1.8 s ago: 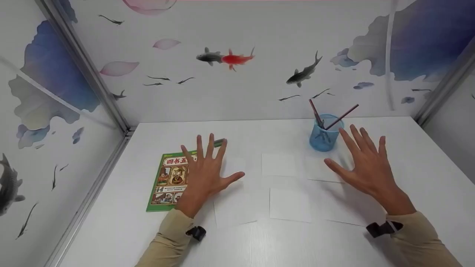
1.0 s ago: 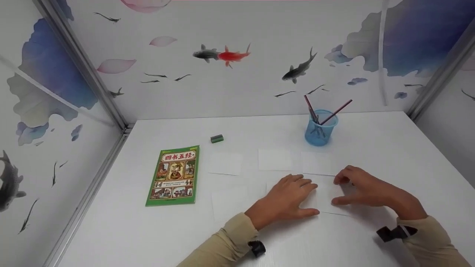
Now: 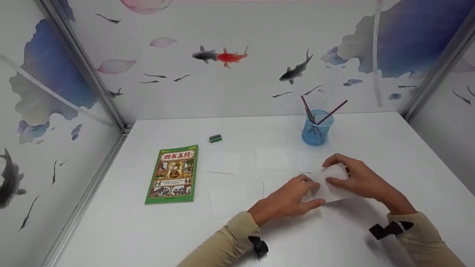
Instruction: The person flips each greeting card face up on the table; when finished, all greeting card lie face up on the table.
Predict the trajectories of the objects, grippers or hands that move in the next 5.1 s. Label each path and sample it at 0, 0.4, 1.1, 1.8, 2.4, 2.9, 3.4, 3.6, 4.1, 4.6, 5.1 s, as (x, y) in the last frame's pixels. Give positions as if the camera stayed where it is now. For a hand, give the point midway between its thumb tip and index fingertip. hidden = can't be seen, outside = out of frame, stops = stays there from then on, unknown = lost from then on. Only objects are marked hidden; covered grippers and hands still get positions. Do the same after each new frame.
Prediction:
pink carnation greeting card: (331, 184) (322, 184) (319, 183) (318, 197) (324, 191) (323, 191) hidden hidden hidden (322, 191) (322, 191)
red calligraphy card (桃李满天下): (283, 196) (283, 196) (283, 196) (283, 196) (283, 196) (283, 196) (283, 196) (283, 196) (283, 196) (279, 188) (276, 177)
left hand: (325, 195) (327, 184) (326, 190) (314, 185) (313, 197) (286, 193) (276, 196) (275, 195) (275, 194) (274, 191) (279, 174)
right hand: (326, 174) (321, 170) (323, 169) (314, 181) (327, 183) (315, 179) (283, 190) (281, 194) (283, 194) (283, 180) (278, 163)

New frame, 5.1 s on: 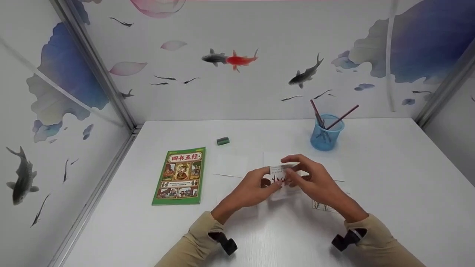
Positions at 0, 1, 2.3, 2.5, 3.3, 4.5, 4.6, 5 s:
red calligraphy card (桃李满天下): (284, 182) (281, 191) (285, 192) stops
plum blossom greeting card: (236, 206) (236, 206) (236, 206) (236, 206) (237, 205) (243, 170) (243, 170) (237, 187)
left hand: (287, 179) (281, 177) (238, 202) (236, 201) (238, 204) (239, 167) (237, 168) (239, 172)
right hand: (286, 168) (284, 180) (265, 191) (253, 196) (249, 202) (254, 165) (254, 165) (248, 172)

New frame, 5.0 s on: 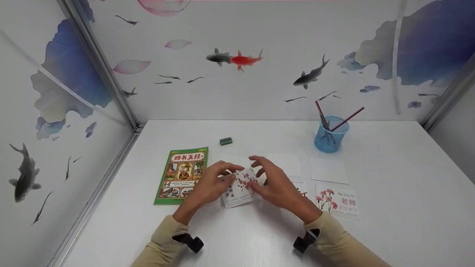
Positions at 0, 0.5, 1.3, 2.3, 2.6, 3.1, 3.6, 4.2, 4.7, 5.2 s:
plum blossom greeting card: (240, 188) (239, 194) stops
red calligraphy card (老师您辛苦了): (330, 171) (330, 171) (330, 171) (328, 168) (329, 159) (315, 163) (319, 176) (322, 167) (333, 168) (331, 169)
left hand: (242, 173) (244, 180) (272, 176) (325, 181) (326, 169) (319, 169) (314, 162) (320, 171) (331, 176) (310, 168)
right hand: (251, 173) (249, 194) (301, 170) (331, 169) (330, 151) (318, 158) (322, 160) (333, 163) (340, 168) (337, 169)

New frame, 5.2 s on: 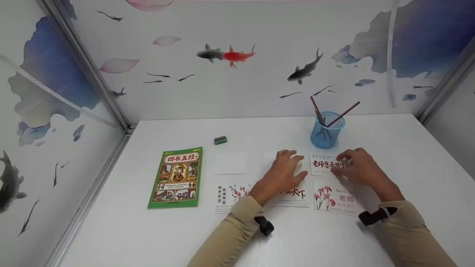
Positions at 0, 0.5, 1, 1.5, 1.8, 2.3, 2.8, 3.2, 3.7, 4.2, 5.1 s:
red calligraphy card (师恩难忘): (278, 162) (278, 162) (280, 157) (279, 150) (284, 158) (290, 165) (282, 161) (279, 160) (280, 155) (284, 161) (282, 162)
left hand: (307, 165) (270, 164) (272, 164) (282, 154) (283, 158) (288, 164) (287, 167) (279, 156) (272, 150) (278, 163) (228, 158)
right hand: (334, 165) (298, 162) (292, 157) (280, 157) (286, 152) (295, 148) (285, 155) (290, 150) (294, 154) (296, 166) (264, 163)

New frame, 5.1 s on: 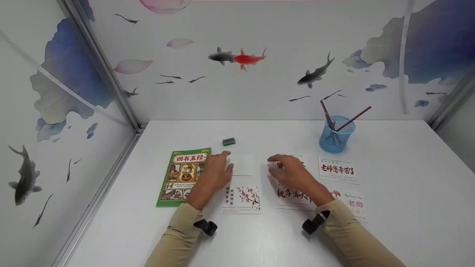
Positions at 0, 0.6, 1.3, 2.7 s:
sunflower greeting card: (239, 165) (239, 165) (246, 153) (248, 155)
left hand: (236, 159) (237, 162) (249, 155) (240, 150)
right hand: (272, 166) (250, 165) (255, 148) (261, 158)

